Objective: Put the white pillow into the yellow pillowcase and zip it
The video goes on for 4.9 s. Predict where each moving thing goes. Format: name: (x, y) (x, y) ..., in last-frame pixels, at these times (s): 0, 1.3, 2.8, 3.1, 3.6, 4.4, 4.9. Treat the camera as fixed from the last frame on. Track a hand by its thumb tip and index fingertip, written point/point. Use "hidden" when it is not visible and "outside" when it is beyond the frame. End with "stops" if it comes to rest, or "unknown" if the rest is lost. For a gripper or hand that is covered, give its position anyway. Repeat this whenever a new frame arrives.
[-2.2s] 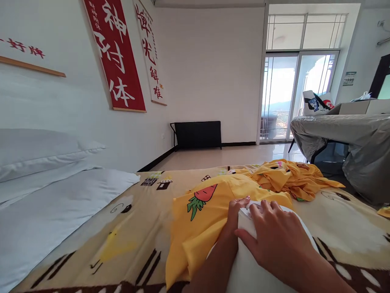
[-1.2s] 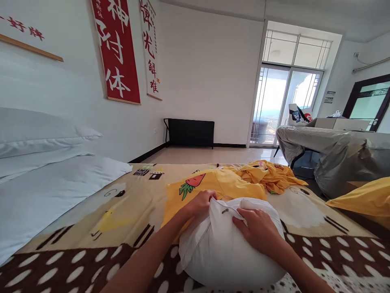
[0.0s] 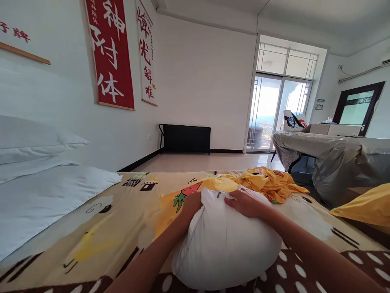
white pillow: (227, 238) (220, 245) (261, 237) (265, 237) (284, 235) (285, 223) (286, 219)
yellow pillowcase with carrot print: (195, 195) (210, 193) (231, 187) (235, 186) (239, 181) (241, 178) (248, 172)
left hand: (204, 201)/(205, 204) (192, 206)/(196, 205) (248, 202)/(247, 202) (250, 207)/(251, 199) (258, 196)/(263, 197) (271, 199)/(274, 201) (246, 191)/(248, 187)

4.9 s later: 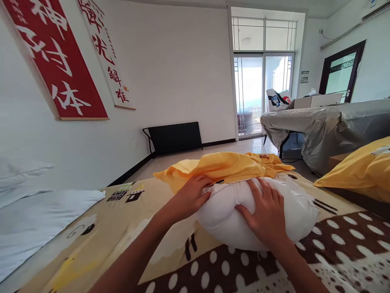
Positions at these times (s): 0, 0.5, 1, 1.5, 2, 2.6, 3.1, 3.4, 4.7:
white pillow: (253, 212) (261, 207) (280, 208) (281, 201) (290, 205) (287, 201) (290, 205) (278, 203) (210, 277)
yellow pillowcase with carrot print: (213, 169) (213, 167) (231, 170) (233, 159) (236, 164) (233, 161) (234, 167) (233, 160) (159, 197)
left hand: (210, 191)/(215, 185) (213, 184)/(218, 186) (257, 196)/(258, 198) (242, 173)/(244, 175) (267, 185)/(264, 188) (247, 180)/(248, 177) (277, 195)/(276, 194) (264, 177)/(264, 174) (157, 246)/(167, 229)
right hand: (240, 201)/(250, 181) (224, 219)/(222, 197) (259, 195)/(257, 195) (259, 194)/(256, 184) (260, 193)/(262, 186) (254, 191)/(260, 181) (261, 195)/(260, 192) (272, 188)/(269, 178) (194, 274)/(184, 241)

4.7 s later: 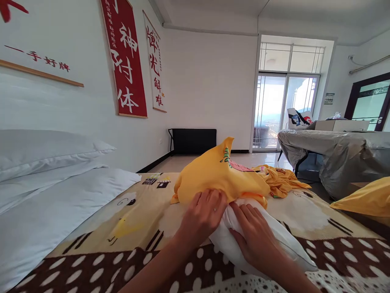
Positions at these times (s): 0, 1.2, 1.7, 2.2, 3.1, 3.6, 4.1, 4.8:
white pillow: (250, 228) (244, 204) (172, 147) (274, 234) (268, 255) (282, 257) (278, 234) (271, 226)
yellow pillowcase with carrot print: (219, 175) (209, 166) (257, 176) (306, 186) (295, 188) (281, 188) (271, 183) (276, 178)
left hand: (219, 202)/(224, 195) (210, 174)/(217, 172) unknown

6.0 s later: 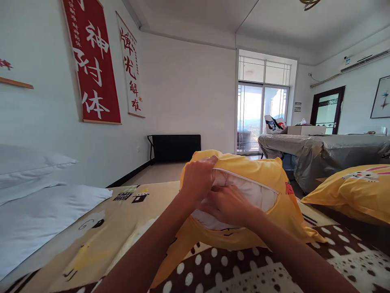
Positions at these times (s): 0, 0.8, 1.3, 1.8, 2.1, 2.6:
white pillow: (239, 202) (226, 233) (223, 221) (222, 218) (226, 226) (206, 192)
yellow pillowcase with carrot print: (244, 199) (224, 211) (221, 212) (218, 209) (213, 211) (216, 203)
left hand: (209, 168)/(214, 161) (192, 225)/(198, 222) (194, 219)/(199, 216) (195, 229)/(199, 229) (210, 231)/(214, 231) (161, 182)/(163, 185)
right hand: (203, 210)/(203, 199) (224, 256)/(211, 246) (185, 229)/(186, 226) unknown

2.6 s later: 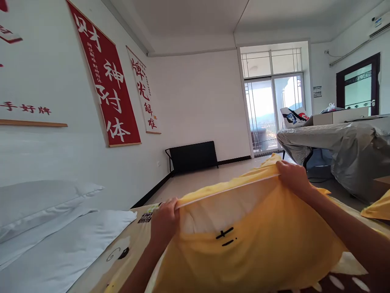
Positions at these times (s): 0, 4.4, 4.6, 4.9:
yellow pillowcase with carrot print: (247, 232) (267, 95) (232, 203) (228, 205)
left hand: (177, 207)/(180, 209) (129, 165)/(123, 168) (121, 174)/(122, 172) (193, 192)/(186, 134)

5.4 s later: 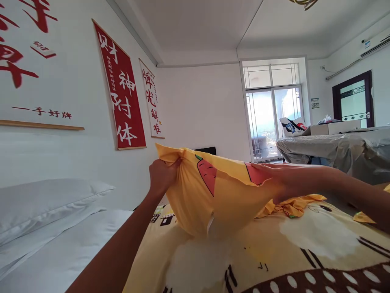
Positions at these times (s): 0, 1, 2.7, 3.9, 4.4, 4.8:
white pillow: (212, 216) (215, 207) (246, 230) (188, 273) (219, 253) (237, 241)
yellow pillowcase with carrot print: (219, 191) (204, 176) (207, 190) (183, 229) (214, 266) outside
left hand: (183, 159)/(174, 167) (178, 149)/(172, 158) (203, 134)/(198, 142) unknown

